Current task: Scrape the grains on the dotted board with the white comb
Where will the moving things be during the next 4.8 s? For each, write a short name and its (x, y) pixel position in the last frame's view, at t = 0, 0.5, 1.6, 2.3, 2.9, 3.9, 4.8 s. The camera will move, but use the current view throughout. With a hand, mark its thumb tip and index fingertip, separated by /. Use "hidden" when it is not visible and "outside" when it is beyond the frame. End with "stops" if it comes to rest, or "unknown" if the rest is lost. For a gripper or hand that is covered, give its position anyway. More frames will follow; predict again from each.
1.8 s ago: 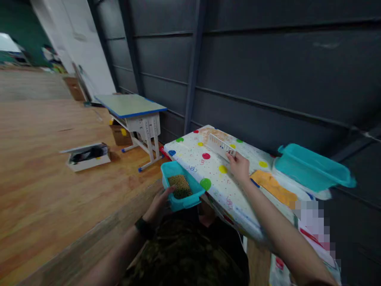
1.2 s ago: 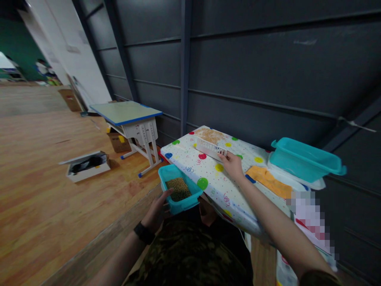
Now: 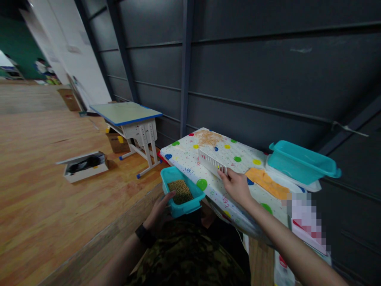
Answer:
white slotted plastic comb: (212, 164) (210, 151) (203, 152) (201, 153) (203, 152) (205, 156) (206, 151)
right hand: (219, 170)/(221, 180) (217, 159)/(218, 166) (212, 158)/(214, 165) (210, 159)/(213, 166) (211, 157)/(213, 165) (213, 161)/(218, 171) (211, 159)/(210, 163)

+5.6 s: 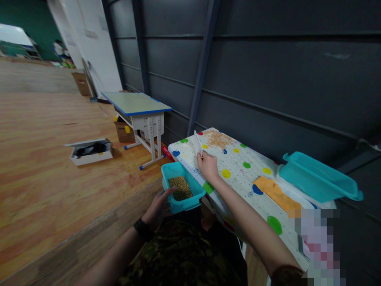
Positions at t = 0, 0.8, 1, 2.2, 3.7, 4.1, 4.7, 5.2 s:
white slotted plastic comb: (197, 145) (221, 148) (209, 148) (189, 139) (217, 144) (216, 145) (211, 143) (210, 151)
small teal container of grains: (182, 187) (183, 189) (183, 189) (179, 188) hidden (179, 196) (181, 199) (179, 195)
left hand: (178, 187)/(177, 187) (178, 189)/(179, 190) (178, 189)/(178, 191) (170, 188)/(173, 188) unknown
right hand: (199, 154)/(197, 157) (231, 146)/(234, 147) (216, 141)/(216, 141) (187, 129)/(184, 129) (226, 152)/(223, 152) (226, 153)/(221, 153) (218, 151)/(216, 154) (213, 156)/(210, 156)

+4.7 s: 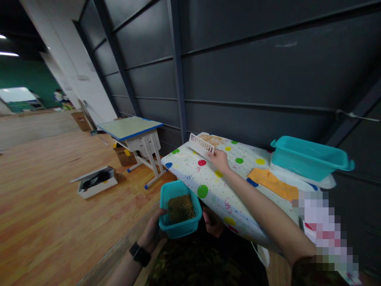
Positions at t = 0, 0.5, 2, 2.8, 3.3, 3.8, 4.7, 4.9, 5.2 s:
white slotted plastic comb: (200, 147) (200, 155) (183, 163) (203, 149) (200, 153) (211, 160) (205, 175) (213, 160) (208, 157)
small teal container of grains: (180, 208) (178, 205) (168, 189) (175, 197) (180, 200) (193, 208) (189, 203) stops
left hand: (170, 211)/(174, 209) (168, 208)/(172, 206) (163, 190)/(157, 189) (168, 198)/(167, 196) (175, 203)/(173, 196) (184, 208)/(187, 205) (183, 203)/(183, 199) stops
right hand: (208, 153)/(207, 156) (204, 159)/(202, 159) (193, 166)/(191, 168) (211, 151)/(213, 156) (210, 155)/(211, 158) (220, 161)/(221, 166) (216, 179)/(223, 191) (219, 164)/(226, 175) (216, 163)/(221, 171)

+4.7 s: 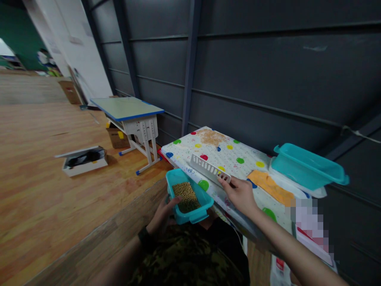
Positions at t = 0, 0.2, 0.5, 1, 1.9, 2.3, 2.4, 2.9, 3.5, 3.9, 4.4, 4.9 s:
white slotted plastic comb: (208, 171) (217, 157) (212, 153) (209, 159) (210, 154) (206, 149) (205, 150) (200, 154) (194, 166) (215, 148) (203, 146) (189, 143)
small teal container of grains: (188, 195) (186, 195) (186, 195) (186, 195) (179, 188) (178, 187) (179, 187) (178, 187) (173, 182) (174, 185) stops
left hand: (183, 196)/(180, 190) (181, 195)/(179, 190) (182, 195)/(178, 190) (180, 195)/(179, 190) (176, 188)/(173, 185) (175, 188)/(172, 186) (175, 188)/(172, 186) (175, 188)/(172, 185) (170, 183)/(168, 182) (171, 185)/(169, 182) (170, 188)/(168, 185) (170, 187)/(167, 185)
right hand: (220, 177)/(224, 189) (224, 161)/(228, 174) (220, 160)/(223, 169) (219, 165)/(223, 175) (217, 161)/(221, 172) (214, 156)/(216, 164) (213, 155)/(216, 164) (209, 160)/(216, 169) (206, 171)/(212, 182) (219, 158)/(219, 162) (205, 157)/(205, 157) (192, 153)/(192, 153)

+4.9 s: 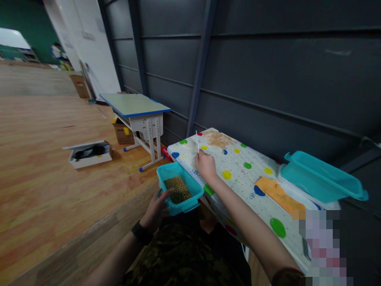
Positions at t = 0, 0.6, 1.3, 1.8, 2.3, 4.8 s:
white slotted plastic comb: (196, 144) (208, 148) (230, 142) (229, 146) (228, 152) (245, 148)
small teal container of grains: (179, 188) (179, 188) (179, 190) (181, 196) (185, 200) (190, 205)
left hand: (176, 189)/(172, 185) (176, 189)/(173, 186) (174, 192)/(172, 191) (176, 200)/(173, 191) (180, 202)/(176, 193) (181, 202)/(178, 196)
right hand: (199, 155)/(198, 154) (209, 158)/(207, 160) (235, 148)/(235, 152) (238, 152)/(236, 152) (241, 159)/(234, 153) (249, 155)/(249, 153)

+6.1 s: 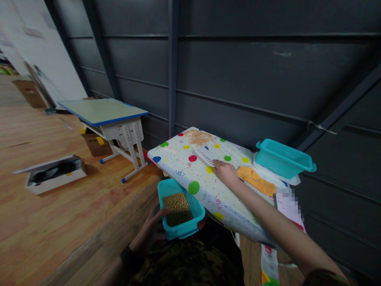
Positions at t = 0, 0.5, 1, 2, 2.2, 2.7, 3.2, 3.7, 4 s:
white slotted plastic comb: (203, 157) (205, 155) (203, 156) (202, 162) (198, 167) (193, 171) (191, 171) (188, 176) (192, 175)
left hand: (170, 205)/(167, 199) (170, 205)/(167, 199) (171, 206)/(167, 200) (172, 206)/(165, 198) (171, 205)/(164, 197) (170, 204)/(163, 198) (173, 202)/(166, 197) (179, 202)/(174, 198) (180, 201)/(175, 198)
right hand: (218, 167)/(213, 162) (221, 165)/(216, 159) (219, 169)/(212, 161) (219, 174)/(212, 166) (217, 179)/(208, 171) (213, 181)/(204, 173) (212, 185)/(202, 176) (208, 192)/(199, 182) (210, 188)/(203, 179)

